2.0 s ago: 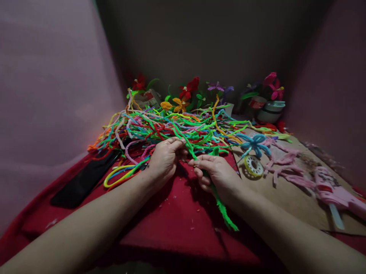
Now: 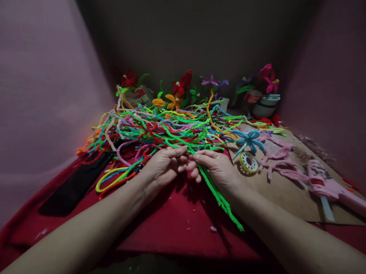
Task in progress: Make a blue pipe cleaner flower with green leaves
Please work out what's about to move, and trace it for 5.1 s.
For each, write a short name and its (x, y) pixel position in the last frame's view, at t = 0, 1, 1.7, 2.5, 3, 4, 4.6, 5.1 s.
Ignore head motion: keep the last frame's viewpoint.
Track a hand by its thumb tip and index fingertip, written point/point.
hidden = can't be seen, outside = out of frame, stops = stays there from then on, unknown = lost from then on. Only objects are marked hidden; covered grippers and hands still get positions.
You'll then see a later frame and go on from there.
green pipe cleaner leaf bundle: (200, 167) (198, 167) (198, 165) (193, 175) (192, 179) (198, 176) (209, 144) (204, 139)
left hand: (189, 148)/(184, 154) (191, 152)/(182, 159) (196, 152)/(191, 160) (189, 144)/(178, 151) (184, 136)/(170, 143) (182, 148)/(185, 141) (194, 150)/(189, 161) (204, 156)/(198, 164)
right hand: (192, 155)/(191, 158) (190, 157)/(190, 163) (193, 157)/(192, 165) (189, 169)/(190, 180) (186, 173)/(190, 185) (190, 171)/(192, 176) (208, 143)/(198, 153) (200, 147)/(208, 164)

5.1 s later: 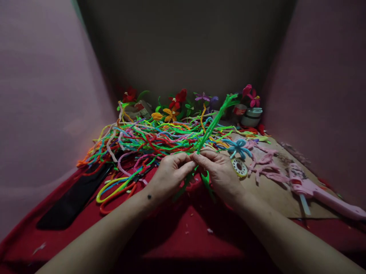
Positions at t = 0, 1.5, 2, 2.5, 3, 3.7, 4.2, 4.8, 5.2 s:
green pipe cleaner leaf bundle: (199, 148) (188, 160) (188, 165) (187, 166) (184, 168) (189, 166) (188, 165) (197, 157) (195, 156)
left hand: (199, 163)/(195, 170) (187, 160)/(185, 165) (187, 163)/(188, 167) (189, 166)/(188, 172) (188, 169)/(182, 176) (188, 166)/(187, 169) (190, 167)/(183, 178) (191, 168)/(195, 148) (199, 160)/(192, 167)
right hand: (196, 155)/(203, 170) (191, 162)/(190, 169) (191, 168)/(191, 171) (190, 168)/(188, 174) (190, 173)/(194, 185) (192, 170)/(190, 176) (191, 176)/(192, 186) (201, 159)/(202, 168) (196, 167)/(198, 180)

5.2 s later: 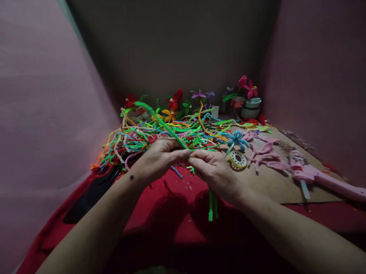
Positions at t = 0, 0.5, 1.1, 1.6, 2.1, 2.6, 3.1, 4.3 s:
green pipe cleaner leaf bundle: (189, 151) (188, 151) (177, 159) (184, 182) (186, 169) (193, 172) stops
left hand: (192, 154)/(187, 161) (188, 154)/(186, 158) (174, 154)/(167, 157) (180, 166)/(179, 170) (182, 155)/(179, 160) (182, 156)/(179, 160) (184, 152)/(180, 156) (188, 151)/(185, 156)
right hand: (190, 160)/(194, 172) (190, 158)/(192, 168) (184, 167)/(182, 174) (183, 163)/(179, 163) (185, 160)/(187, 169) (181, 160)/(183, 171) (180, 157)/(184, 166) (184, 166)/(182, 167)

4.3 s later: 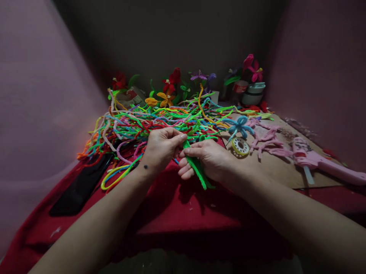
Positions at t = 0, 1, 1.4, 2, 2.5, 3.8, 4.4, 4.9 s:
green pipe cleaner leaf bundle: (194, 161) (191, 156) (192, 154) (187, 150) (188, 145) (195, 156) (192, 152) (194, 142)
left hand: (189, 137)/(185, 142) (185, 132)/(181, 141) (192, 137)/(193, 144) (189, 134)/(176, 146) (193, 142)/(192, 147) (190, 155)/(193, 160) (187, 151)/(185, 158) (189, 145)/(191, 150)
right hand: (183, 154)/(181, 155) (187, 158)/(184, 161) (188, 156)/(185, 159) (188, 158)/(185, 160) (189, 157)/(185, 159) (192, 161)/(192, 166) (193, 153)/(193, 162) (197, 146)/(194, 150)

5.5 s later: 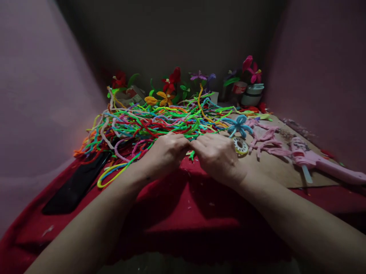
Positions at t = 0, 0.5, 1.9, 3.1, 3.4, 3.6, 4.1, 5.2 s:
green pipe cleaner leaf bundle: (190, 142) (192, 137) (177, 129) (179, 138) (200, 114) (202, 116) (191, 133) (204, 125)
left hand: (188, 148)/(186, 156) (187, 138)/(187, 144) (194, 134)/(187, 149) (174, 122)/(170, 132) (164, 117)/(166, 124) (186, 136)/(182, 145) (198, 146)/(192, 153) (212, 144)/(206, 151)
right hand: (196, 145)/(194, 152) (191, 142)/(197, 156) (195, 144)/(198, 148) (187, 155)/(195, 162) (206, 131)/(212, 136) (208, 131)/(212, 136) (194, 154)/(197, 159) (208, 149)/(204, 153)

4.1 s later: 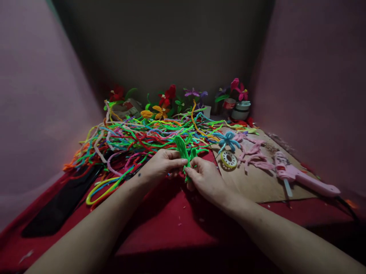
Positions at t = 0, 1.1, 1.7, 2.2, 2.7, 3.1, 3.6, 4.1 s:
green pipe cleaner leaf bundle: (182, 149) (195, 142) (198, 140) (186, 135) (194, 132) (202, 132) (200, 138) (198, 143)
blue pipe cleaner flower: (228, 139) (228, 139) (228, 139) (220, 138) (232, 127) (219, 134) (210, 137) (206, 141)
left hand: (189, 162)/(183, 169) (201, 161)/(197, 167) (193, 155)/(190, 158) (187, 153)/(187, 153) (194, 154)/(191, 156) (201, 155)/(203, 160) (200, 156)/(203, 167) (201, 161)/(201, 176)
right hand: (186, 169)/(188, 175) (198, 165)/(195, 169) (225, 154)/(221, 155) (214, 147)/(218, 151) (224, 144)/(222, 143) (211, 153)/(210, 154) (204, 157)/(202, 154) (203, 158)/(200, 156)

